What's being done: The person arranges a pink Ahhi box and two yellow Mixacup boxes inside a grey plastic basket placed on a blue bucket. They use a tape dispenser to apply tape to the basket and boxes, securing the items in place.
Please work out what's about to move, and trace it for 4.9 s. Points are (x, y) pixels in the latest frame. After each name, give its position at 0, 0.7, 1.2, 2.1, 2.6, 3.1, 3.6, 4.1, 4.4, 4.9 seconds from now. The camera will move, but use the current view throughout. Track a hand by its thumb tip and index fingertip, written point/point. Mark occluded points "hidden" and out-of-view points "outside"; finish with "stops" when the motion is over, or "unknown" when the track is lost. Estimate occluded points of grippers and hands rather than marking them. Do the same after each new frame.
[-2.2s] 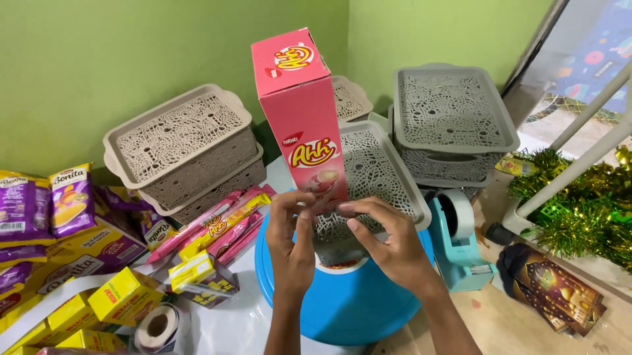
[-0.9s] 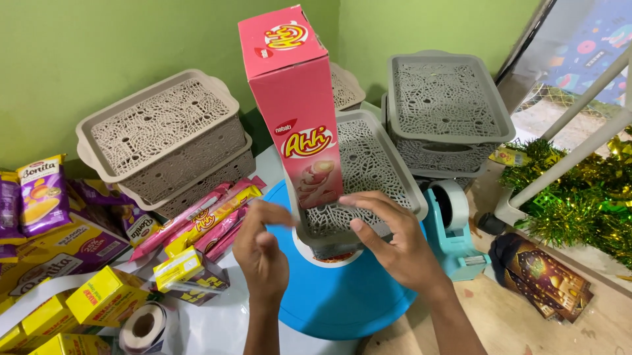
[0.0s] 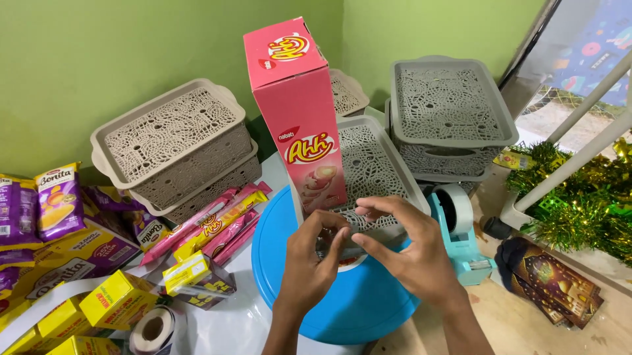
left hand: (348, 229)/(348, 232) (349, 228)/(331, 193) (311, 217)/(299, 204) (307, 214)/(285, 201) (311, 214)/(289, 198) (308, 218)/(292, 198) (308, 217)/(292, 198) (318, 216)/(285, 192) (321, 210)/(283, 188) (323, 214)/(289, 187)
right hand: (355, 237)/(357, 203) (381, 199)/(398, 200) (342, 208)/(354, 196) (330, 209)/(340, 205) (329, 208)/(340, 206) (328, 208)/(337, 205) stops

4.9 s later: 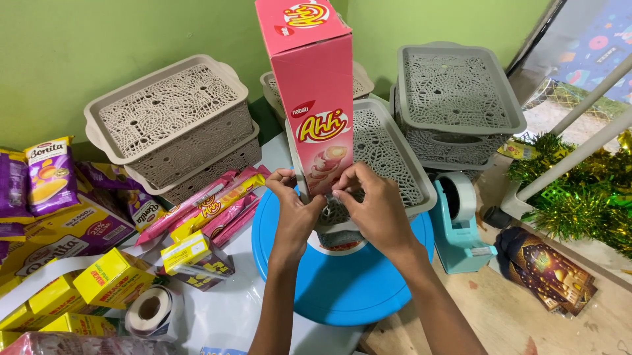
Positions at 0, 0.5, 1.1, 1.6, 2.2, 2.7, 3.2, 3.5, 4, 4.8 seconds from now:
left hand: (328, 198)/(294, 170) (325, 200)/(293, 171) (327, 197)/(291, 172) (334, 196)/(297, 171) (342, 199)/(303, 172) (342, 198)/(302, 173) (332, 199)/(303, 175) (327, 195)/(304, 179) (327, 195)/(303, 179) (324, 212)/(307, 185)
right hand: (334, 193)/(340, 187) (335, 193)/(341, 189) (333, 193)/(337, 189) (336, 192)/(333, 183) (346, 199)/(369, 150) (327, 196)/(342, 151) (330, 194)/(344, 152) (327, 194)/(341, 154) (325, 194)/(344, 152) (318, 192)/(341, 151)

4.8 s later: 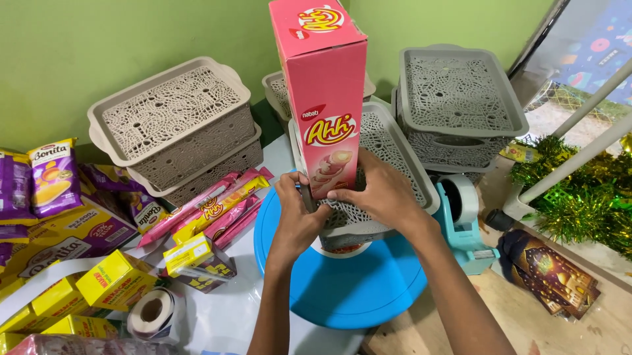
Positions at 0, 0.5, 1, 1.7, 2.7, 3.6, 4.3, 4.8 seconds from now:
tall pink Ahh' snack box: (324, 106) (326, 105) (321, 106) (321, 106) (321, 106) (321, 106) (277, 100) (284, 92)
grey lidded plastic basket: (366, 170) (366, 170) (366, 170) (366, 170) (366, 170) (366, 170) (332, 179) (326, 181)
left hand: (327, 213)/(310, 186) (328, 211)/(312, 187) (324, 215)/(311, 189) (316, 208)/(311, 187) (318, 210)/(302, 162) (312, 207)/(285, 157) (241, 185)/(241, 171) (255, 197)/(241, 176)
right hand: (321, 193)/(344, 153) (323, 200)/(347, 148) (326, 201)/(348, 147) (342, 223)/(331, 204) (345, 212)/(337, 203) (367, 209)/(372, 148) (365, 237)/(380, 191) (348, 256)/(351, 208)

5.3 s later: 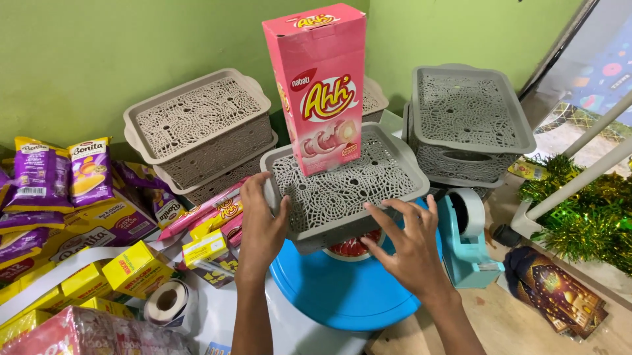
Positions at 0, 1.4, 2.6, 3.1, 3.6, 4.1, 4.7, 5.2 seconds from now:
tall pink Ahh' snack box: (322, 96) (347, 85) stops
grey lidded plastic basket: (344, 187) (354, 182) stops
left hand: (287, 196)/(272, 176) (295, 211)/(301, 186) (283, 199)/(292, 181) (282, 204)/(293, 180) (284, 194)/(294, 181) (285, 196)/(295, 182) (288, 195)/(289, 181) (216, 265)/(204, 245)
right hand: (365, 240)/(368, 205) (388, 221)/(388, 202) (379, 225)/(385, 199) (403, 223)/(386, 196) (386, 219)/(387, 197) (383, 219)/(387, 197) (385, 220)/(388, 198) (255, 235)/(261, 241)

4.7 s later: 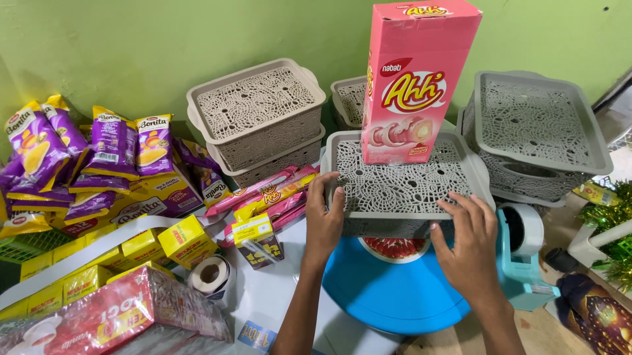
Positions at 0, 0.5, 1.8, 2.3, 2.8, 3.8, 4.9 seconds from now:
yellow Mixagrip box: (188, 243) (188, 243) (164, 174) (394, 158) (435, 150) (528, 140) (474, 122)
left hand: (340, 189)/(340, 176) (267, 249)/(257, 229) (245, 257)/(239, 236) (313, 250)/(325, 230) (386, 194)/(393, 191) (404, 220)/(387, 208) (400, 216)/(384, 212)
right hand: (434, 227)/(440, 204) (311, 226)/(314, 232) (180, 178)/(178, 148) (395, 152)/(402, 128) (412, 177)/(474, 120) (495, 160)/(595, 142) (462, 157)/(504, 96)

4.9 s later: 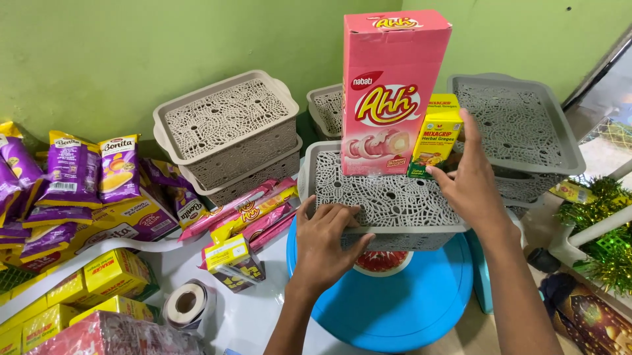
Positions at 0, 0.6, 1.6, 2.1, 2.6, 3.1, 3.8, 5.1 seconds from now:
left hand: (371, 234)/(355, 230) (363, 236)/(358, 228) (361, 237)/(361, 224) (362, 238)/(359, 224) (348, 236)/(341, 222) (351, 241)/(352, 227) stops
right hand: (429, 170)/(463, 108) (429, 176)/(468, 115) (425, 166)/(454, 128) (449, 197)/(464, 170) (436, 216)/(423, 217) (397, 242)/(410, 220) (399, 240)/(406, 213) (402, 239)/(408, 212)

